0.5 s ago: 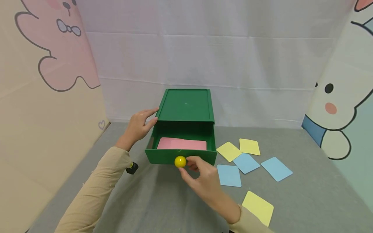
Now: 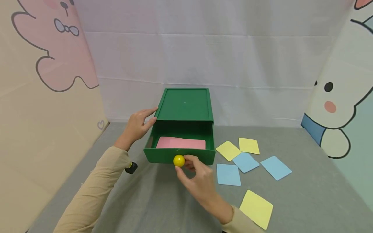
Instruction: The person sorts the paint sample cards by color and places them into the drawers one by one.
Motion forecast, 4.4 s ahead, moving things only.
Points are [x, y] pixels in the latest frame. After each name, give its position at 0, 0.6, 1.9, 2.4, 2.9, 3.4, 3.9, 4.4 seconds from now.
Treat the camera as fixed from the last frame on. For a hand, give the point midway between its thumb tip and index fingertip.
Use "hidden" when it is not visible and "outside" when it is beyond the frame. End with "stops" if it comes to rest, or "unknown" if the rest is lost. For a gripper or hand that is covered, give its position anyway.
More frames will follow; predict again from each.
green top drawer with yellow knob: [180, 155] [180, 149] [182, 131] stops
right hand: [178, 163] [179, 156] [181, 136] [181, 133] [182, 133] [184, 139] [183, 146] [182, 147]

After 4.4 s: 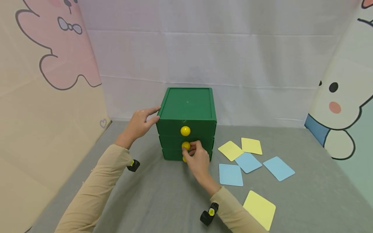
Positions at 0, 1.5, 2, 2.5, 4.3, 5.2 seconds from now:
green middle drawer with yellow knob: [186, 143] [185, 168] [185, 176] stops
right hand: [185, 147] [184, 174] [184, 183] [183, 185] [263, 208] [266, 200]

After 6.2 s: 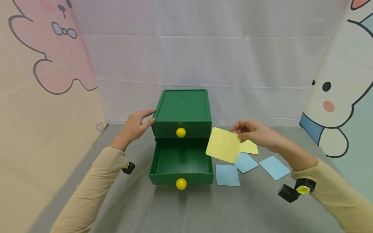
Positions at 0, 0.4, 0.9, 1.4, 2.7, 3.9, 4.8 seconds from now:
yellow paint sample card: [223, 145] [201, 143] [177, 154] [170, 162] [169, 167] stops
right hand: [233, 135] [210, 132] [187, 143] [179, 154] [179, 152] [246, 137] [250, 143]

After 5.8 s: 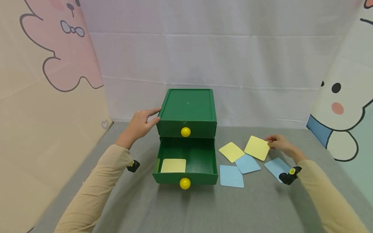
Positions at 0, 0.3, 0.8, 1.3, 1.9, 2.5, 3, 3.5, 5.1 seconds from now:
yellow paint sample card: [257, 148] [260, 143] [256, 132] [241, 124] [204, 144] [187, 161] [185, 164] stops
right hand: [265, 142] [268, 137] [266, 124] [253, 116] [214, 132] [194, 152] [191, 157] [191, 155] [236, 140]

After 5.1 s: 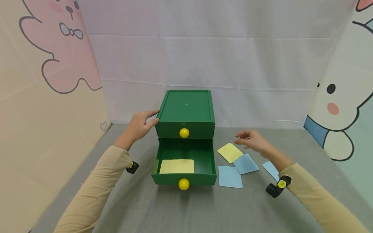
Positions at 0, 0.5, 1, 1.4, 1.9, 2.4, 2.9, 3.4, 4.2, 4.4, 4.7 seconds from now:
yellow paint sample card: [230, 153] [230, 153] [230, 152] [229, 153] [230, 152] [237, 143] [244, 130] [236, 128] [197, 156] [195, 160] [193, 164]
right hand: [234, 140] [235, 151] [233, 153] [235, 153] [239, 149] [246, 140] [254, 126] [247, 123] [206, 147] [202, 153] [199, 156]

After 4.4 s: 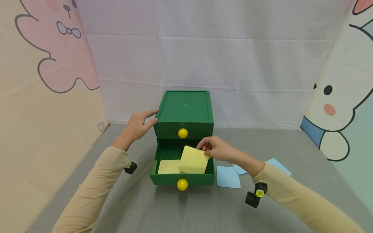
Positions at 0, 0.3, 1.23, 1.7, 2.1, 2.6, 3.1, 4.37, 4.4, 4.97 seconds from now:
green middle drawer with yellow knob: [182, 179] [182, 179] [182, 179] [182, 179] [182, 179] [182, 179] [182, 179] [183, 168] [183, 166] [184, 155]
right hand: [201, 153] [198, 157] [198, 151] [211, 142] [218, 150] [199, 178] [183, 190] [182, 175] [182, 174] [182, 161]

